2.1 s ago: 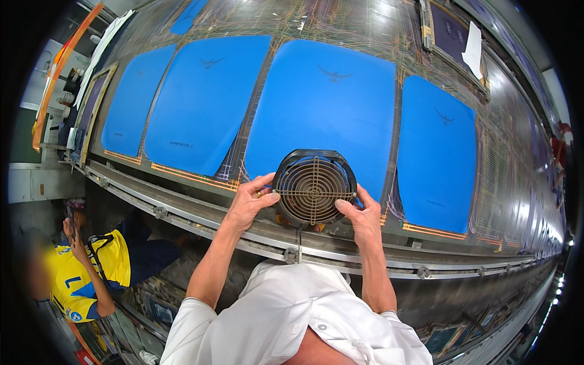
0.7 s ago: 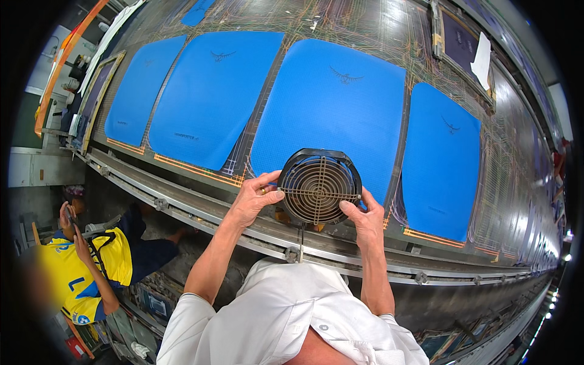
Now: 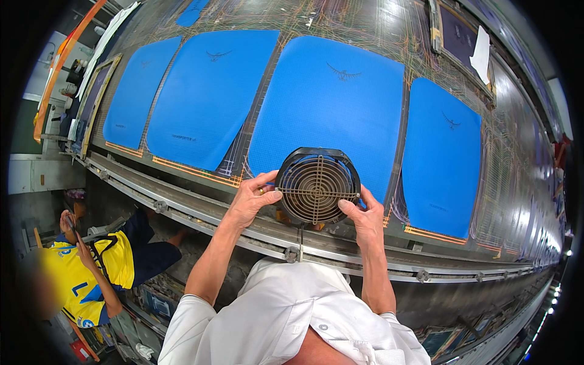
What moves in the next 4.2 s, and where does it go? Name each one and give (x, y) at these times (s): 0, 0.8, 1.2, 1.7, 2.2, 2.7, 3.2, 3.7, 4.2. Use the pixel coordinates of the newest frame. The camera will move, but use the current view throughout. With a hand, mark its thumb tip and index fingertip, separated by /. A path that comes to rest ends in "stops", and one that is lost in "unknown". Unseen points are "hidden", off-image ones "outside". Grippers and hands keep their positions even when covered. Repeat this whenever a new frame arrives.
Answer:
black round fan with wire grille: (318, 187) (301, 193) (279, 200) (295, 191) (298, 184) stops
left hand: (281, 194)/(281, 172) (262, 203)/(267, 182) (244, 206)/(245, 183) (252, 202)/(255, 187) (254, 192)/(257, 178) (255, 188)/(259, 174) (261, 187)/(263, 171) stops
right hand: (339, 202)/(349, 183) (319, 221)/(347, 193) (299, 228)/(337, 193) (316, 216)/(341, 189) (320, 206)/(342, 187) (324, 204)/(342, 186) stops

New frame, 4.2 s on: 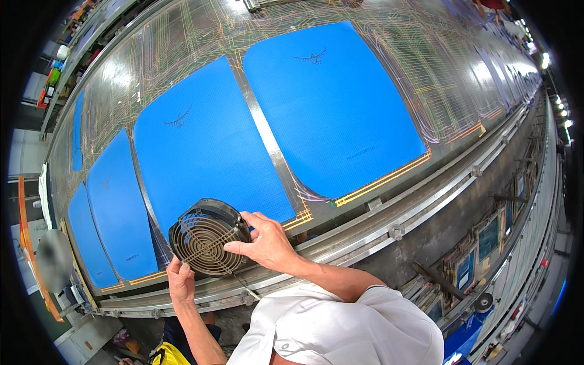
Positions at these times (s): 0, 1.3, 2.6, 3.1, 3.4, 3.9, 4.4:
black round fan with wire grille: (210, 238) (215, 260) (117, 307) (121, 281) (134, 279) (140, 271) (136, 271)
left hand: (187, 264)/(187, 246) (194, 289)/(185, 264) (115, 324)/(113, 310) (119, 301)/(113, 281) (129, 298)/(120, 278) (133, 290)/(127, 270) (130, 288)/(127, 270)
right hand: (228, 249)/(243, 212) (245, 268)/(247, 233) (125, 318)/(119, 290) (130, 295)/(130, 267) (150, 290)/(151, 263) (155, 282)/(157, 262) (144, 282)/(149, 256)

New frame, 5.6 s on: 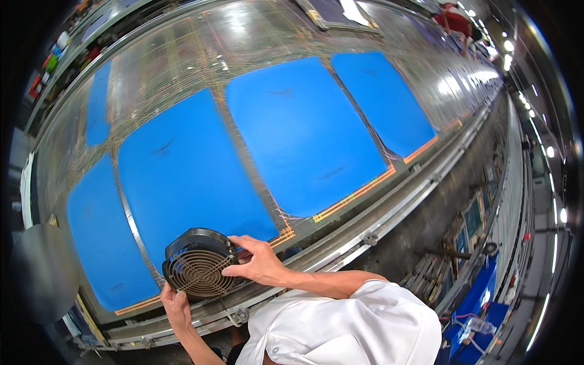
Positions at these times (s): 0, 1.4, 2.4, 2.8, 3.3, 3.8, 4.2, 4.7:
black round fan with wire grille: (202, 264) (215, 253) (212, 259) (211, 259) (212, 259) (205, 268) stops
left hand: (183, 291)/(176, 271) (197, 280)/(186, 257) (194, 287)/(183, 264) (193, 287)/(183, 264) (193, 288)/(183, 265) (188, 297)/(178, 273) stops
right hand: (226, 271)/(228, 237) (241, 256)/(240, 232) (240, 264)/(239, 234) (240, 264)/(238, 233) (239, 265)/(239, 233) (234, 275)/(230, 240) (235, 273)/(234, 239) (235, 273)/(235, 238)

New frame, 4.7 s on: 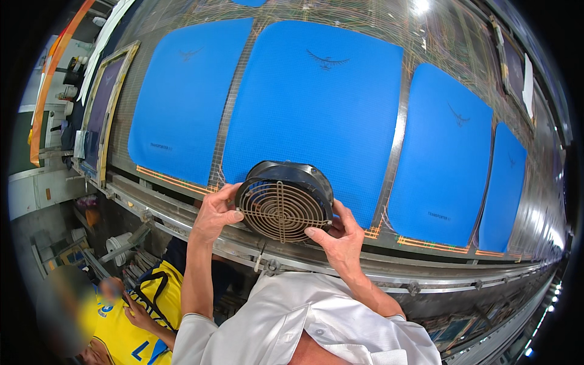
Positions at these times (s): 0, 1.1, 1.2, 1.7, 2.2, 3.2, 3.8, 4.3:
black round fan with wire grille: (285, 203) (193, 214) (175, 208) (156, 170) (151, 155) (161, 156) stops
left hand: (245, 217)/(247, 185) (158, 233)/(161, 199) (145, 226)/(148, 194) (133, 182)/(143, 165) (130, 167)/(139, 153) (140, 167)/(151, 154) (138, 169)/(150, 157) (135, 174)/(146, 155)
right hand: (306, 229)/(329, 196) (219, 242)/(238, 207) (197, 233)/(213, 200) (165, 182)/(183, 166) (157, 162)/(172, 146) (165, 169)/(182, 151) (166, 172)/(184, 153) (170, 174)/(190, 149)

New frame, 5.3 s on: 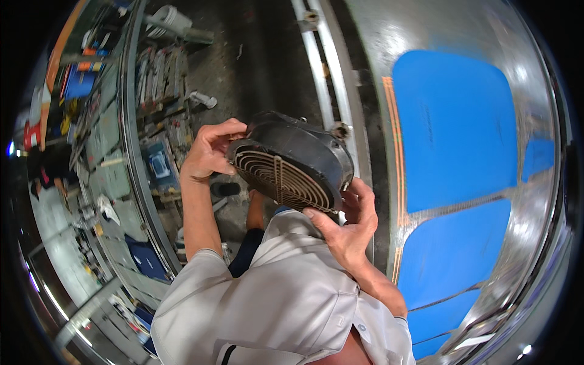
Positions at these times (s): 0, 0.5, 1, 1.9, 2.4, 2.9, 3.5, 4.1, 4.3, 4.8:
black round fan with wire grille: (290, 164) (260, 160) (262, 161) (213, 172) (206, 188) (236, 197) (265, 199) (254, 226) (239, 236) (246, 258)
left hand: (231, 178)/(245, 130) (220, 184)/(223, 149) (223, 180)/(228, 144) (212, 198)/(200, 180) (221, 208)/(210, 207) (259, 209)/(250, 214) (293, 204)/(284, 210) (277, 221)/(273, 233) (257, 218)/(263, 232) (227, 224)/(264, 227)
right hand: (307, 210)/(344, 177) (284, 191)/(309, 154) (288, 192)/(312, 157) (227, 169)/(218, 149) (208, 173)/(197, 172) (232, 184)/(219, 190) (252, 191)/(242, 201) (241, 217)/(236, 230) (220, 232)/(224, 250) (231, 271)/(257, 284)

